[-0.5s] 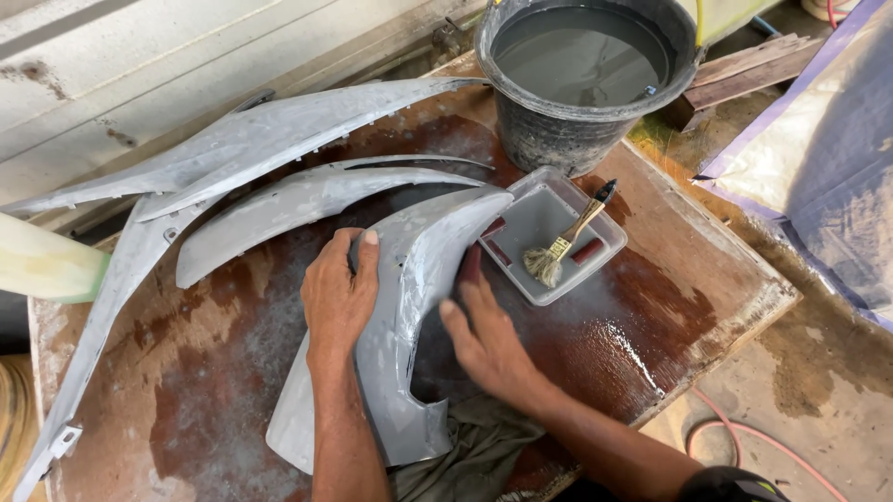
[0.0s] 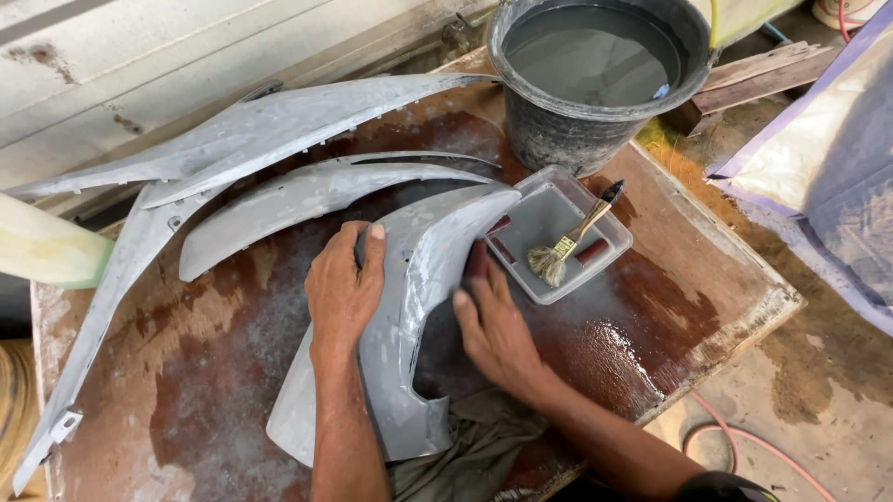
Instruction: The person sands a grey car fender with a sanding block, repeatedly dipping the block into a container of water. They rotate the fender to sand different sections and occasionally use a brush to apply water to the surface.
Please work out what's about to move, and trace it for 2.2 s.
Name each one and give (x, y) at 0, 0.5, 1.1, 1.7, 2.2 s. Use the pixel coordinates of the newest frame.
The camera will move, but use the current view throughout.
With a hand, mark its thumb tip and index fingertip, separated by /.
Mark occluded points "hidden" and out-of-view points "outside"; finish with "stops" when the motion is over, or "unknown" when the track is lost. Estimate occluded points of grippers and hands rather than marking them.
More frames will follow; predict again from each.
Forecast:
dark red sanding block: (476, 261) (482, 240) (513, 205) (512, 212) (466, 254)
right hand: (457, 298)/(459, 280) (453, 272)/(456, 275) (478, 229)/(487, 226) (478, 253)/(490, 234) (464, 297)/(465, 279)

